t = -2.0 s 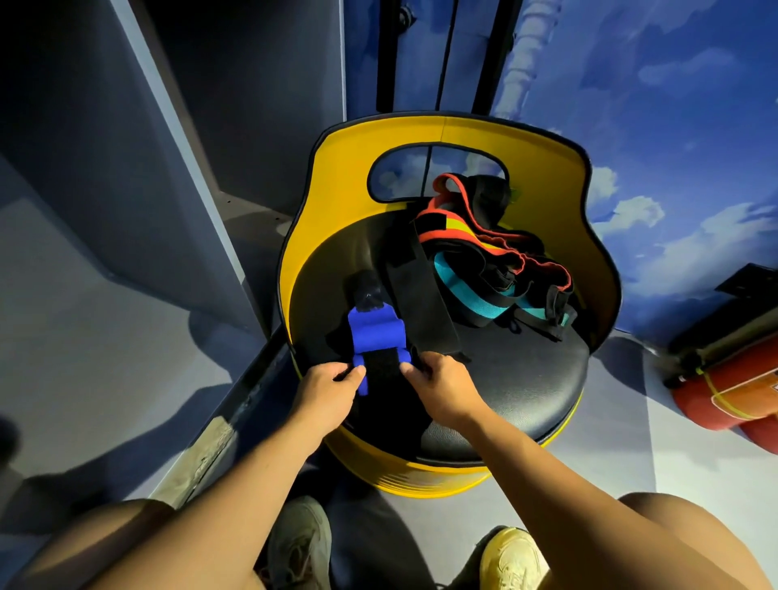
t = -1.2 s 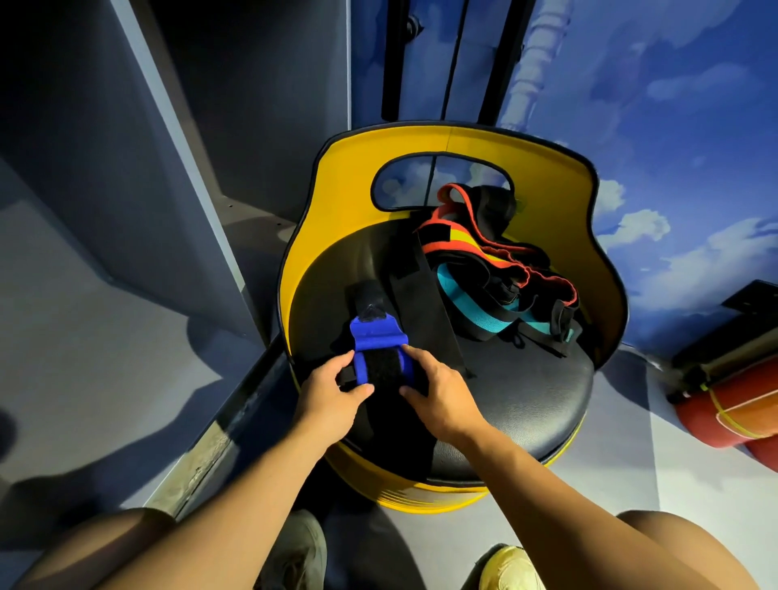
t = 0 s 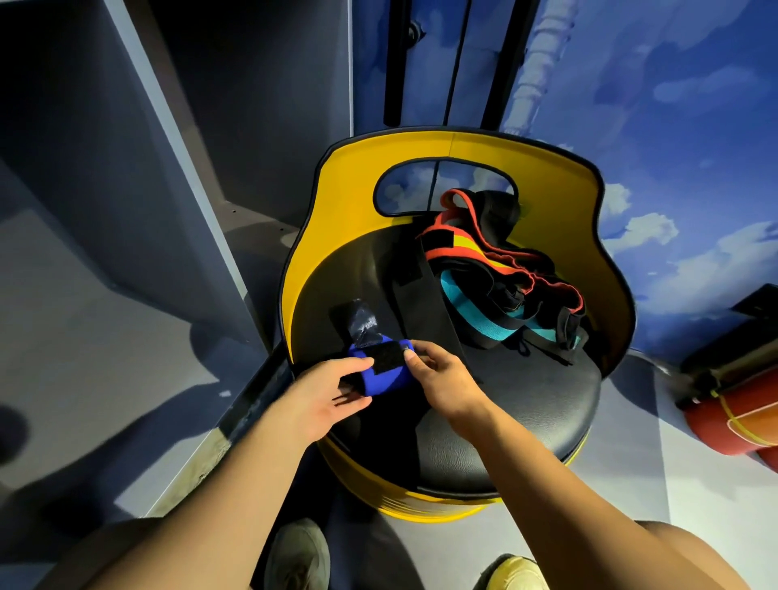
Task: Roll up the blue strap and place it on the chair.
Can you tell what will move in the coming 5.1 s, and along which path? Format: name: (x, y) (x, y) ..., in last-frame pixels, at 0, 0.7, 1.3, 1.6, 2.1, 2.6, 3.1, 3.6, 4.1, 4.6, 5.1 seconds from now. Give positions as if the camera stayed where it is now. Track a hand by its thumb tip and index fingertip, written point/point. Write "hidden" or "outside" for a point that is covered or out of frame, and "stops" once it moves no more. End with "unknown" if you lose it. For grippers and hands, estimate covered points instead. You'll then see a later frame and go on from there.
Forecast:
blue wrist strap: (382, 362) (449, 297) (465, 313) (464, 318) (450, 305) (421, 270) (438, 273) (444, 271) (447, 272) (475, 274) (461, 279)
left hand: (373, 363)/(369, 361) (437, 335)/(419, 280) (446, 351)/(449, 298) (442, 357)/(444, 307) (431, 329)/(419, 288) (405, 283)/(393, 261) (419, 273)/(416, 272) (421, 281)/(421, 290) (422, 290)/(424, 263) (443, 291)/(447, 250) (447, 285)/(450, 274)
right hand: (406, 353)/(397, 347) (470, 334)/(473, 288) (492, 281)/(489, 273) (488, 270)/(489, 270) (488, 245)/(484, 247) (476, 262)/(459, 270) (456, 309)/(484, 306) (465, 294)/(501, 307) (494, 272)/(475, 279) (481, 269)/(461, 266) (469, 289)/(459, 271)

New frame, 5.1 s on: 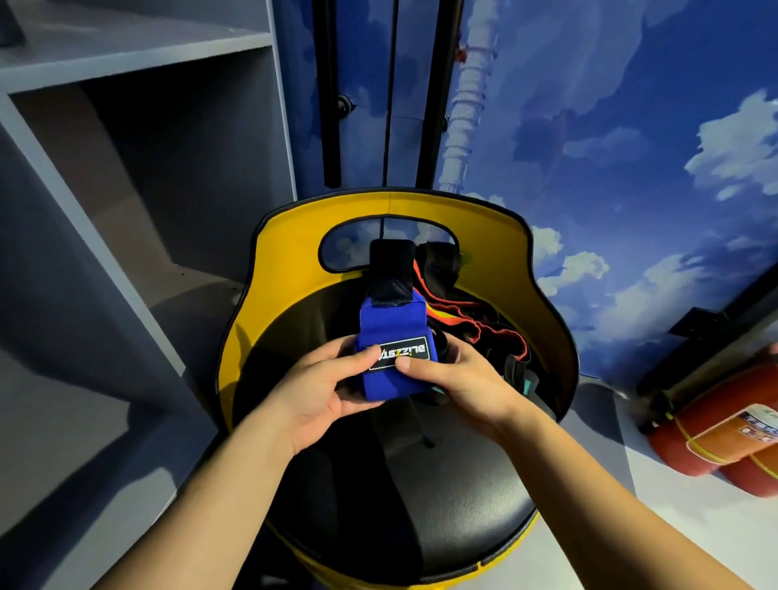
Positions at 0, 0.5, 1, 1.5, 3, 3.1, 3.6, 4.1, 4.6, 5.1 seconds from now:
blue wrist strap: (395, 347) (395, 387) (370, 355) (375, 352) (382, 336) (381, 345) (324, 411) (325, 406) (326, 407) (330, 401)
left hand: (380, 356)/(386, 340) (384, 384)/(374, 352) (354, 347)/(350, 324) (355, 345)/(360, 332) (378, 348)/(364, 325) (376, 360)/(359, 331) (321, 448)/(315, 395) (318, 435)/(298, 391) (322, 435)/(300, 402) (318, 429)/(300, 395)
right hand: (401, 359)/(394, 337) (409, 327)/(408, 319) (397, 373)/(391, 364) (391, 368)/(395, 360) (385, 358)/(391, 340) (383, 363)/(401, 335) (335, 452)/(349, 392) (339, 444)/(345, 391) (342, 431)/(347, 385) (344, 428)/(358, 391)

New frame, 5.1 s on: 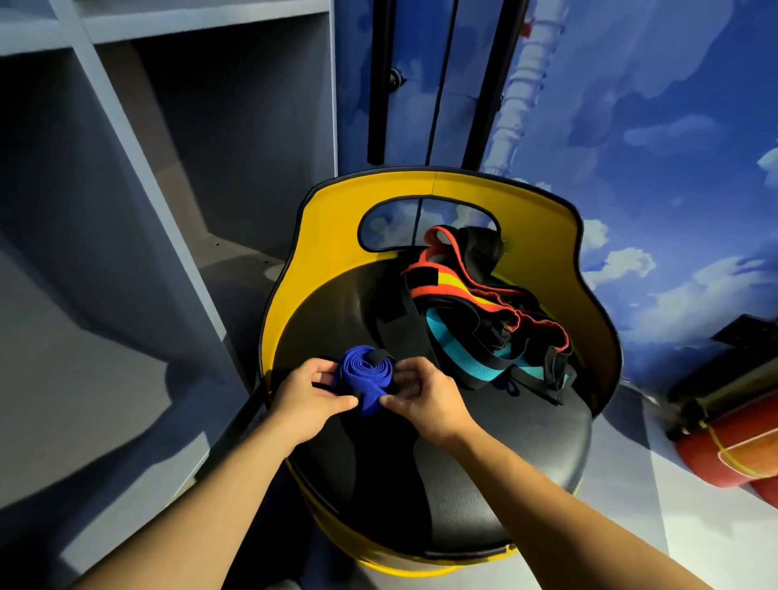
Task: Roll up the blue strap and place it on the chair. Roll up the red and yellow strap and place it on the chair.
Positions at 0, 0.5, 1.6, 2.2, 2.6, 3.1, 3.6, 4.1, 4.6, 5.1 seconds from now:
blue wrist strap: (367, 376) (353, 340) (305, 305) stops
red and yellow strap: (450, 282) (450, 282) (450, 282) (450, 282) (450, 282) (450, 282) (445, 283) (455, 261) (500, 232) (509, 202)
left hand: (356, 402)/(338, 367) (340, 363)/(327, 333) (305, 332)/(284, 311) (374, 345)/(373, 320) (436, 391)/(446, 396) (457, 332)/(465, 326) (424, 286)/(431, 288) (417, 277)/(422, 283) (453, 278)/(460, 308) (473, 259)/(468, 238)
right hand: (381, 403)/(395, 369) (367, 367)/(372, 331) (330, 328)/(328, 297) (422, 350)/(423, 325) (513, 406)/(511, 407) (513, 346)/(510, 342) (452, 295)/(454, 284) (474, 248)/(469, 253) (532, 154)/(521, 176) (568, 117)/(558, 122)

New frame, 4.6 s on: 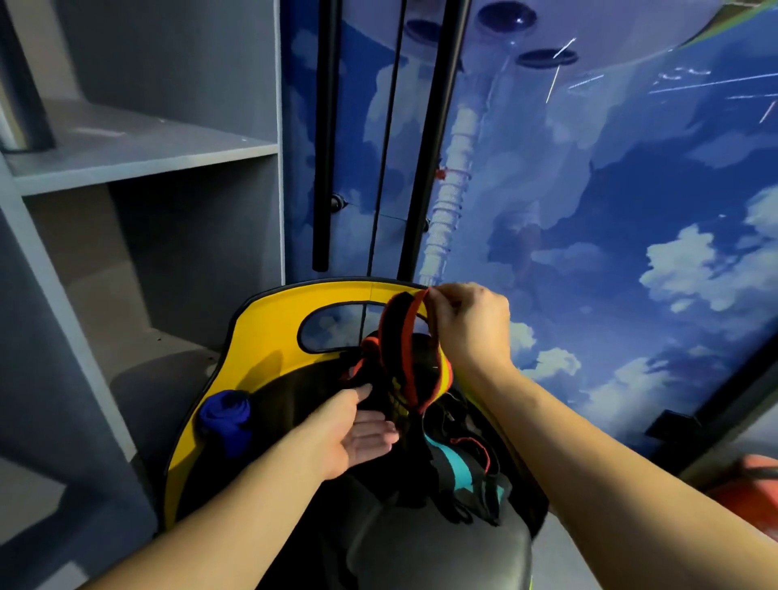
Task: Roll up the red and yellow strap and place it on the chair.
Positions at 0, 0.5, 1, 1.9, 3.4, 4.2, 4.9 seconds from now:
red and yellow strap: (416, 349) (421, 323) (423, 333) (410, 378) (450, 338) (491, 310) (437, 413)
left hand: (376, 391)/(385, 422) (393, 374)/(388, 353) (393, 365)/(388, 358) (387, 329)/(384, 326) (446, 240)/(446, 248) outside/(578, 20) (419, 140)/(430, 163)
right hand: (434, 284)/(429, 301) (459, 258)/(452, 261) (465, 276)/(456, 280) (417, 371)/(419, 372) (470, 236)/(471, 248) (570, 56)/(539, 67) (527, 186)/(509, 174)

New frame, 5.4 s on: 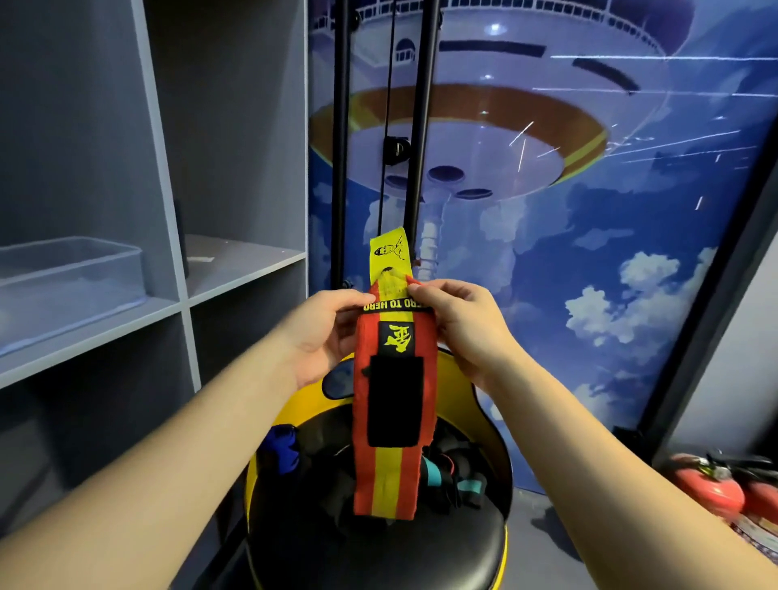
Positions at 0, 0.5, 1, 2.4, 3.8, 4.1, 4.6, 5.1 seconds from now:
red and yellow strap: (394, 395) (364, 471) (356, 462) (358, 453) (350, 470) (350, 471) (351, 466) (359, 461)
red and yellow strap: (380, 384) (380, 384) (380, 384) (396, 357) (403, 400) (409, 409) (389, 388) (399, 391)
black XUEYING strap: hidden hidden hidden hidden hidden hidden (378, 408) (378, 374)
left hand: (375, 301)/(379, 302) (352, 400)/(350, 398) (348, 411)/(346, 407) (345, 405)/(344, 402) (338, 417)/(336, 415) (339, 419)/(339, 416) (338, 412)/(337, 409) (346, 407)/(347, 404)
right hand: (406, 287)/(407, 296) (370, 395)/(370, 396) (373, 405)/(370, 412) (418, 353)/(417, 351) (381, 445)/(374, 435) (385, 450)/(386, 441) (399, 379)/(397, 381) (420, 369)/(420, 369)

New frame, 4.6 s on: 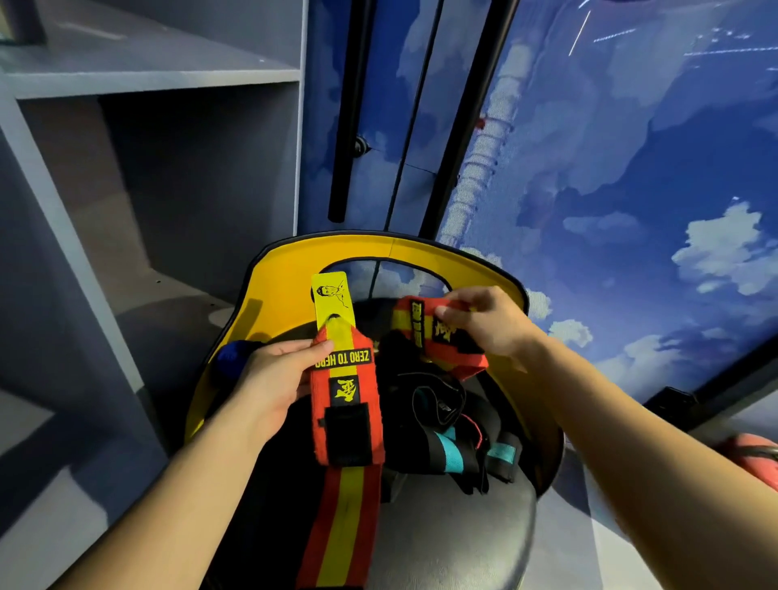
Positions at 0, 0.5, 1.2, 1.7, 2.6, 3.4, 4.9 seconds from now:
red and yellow strap: (348, 429) (362, 428) (329, 384) (337, 369) (335, 367) (366, 341) (487, 246)
red and yellow strap: (440, 335) (452, 343) (497, 343) (500, 346) (510, 337) (602, 285) (624, 231)
black XUEYING strap: (399, 347) (405, 294) (432, 277) (438, 301) (388, 269) (439, 312) hidden
left hand: (334, 345)/(332, 339) (349, 342)/(351, 335) (324, 287)/(317, 271) (399, 323)/(403, 264) (353, 268)/(350, 269) (389, 226)/(398, 216) outside
right hand: (439, 308)/(435, 310) (476, 297)/(477, 297) (479, 276)/(481, 284) (481, 280)/(478, 285) (512, 288)/(505, 288) (635, 198)/(630, 203) outside

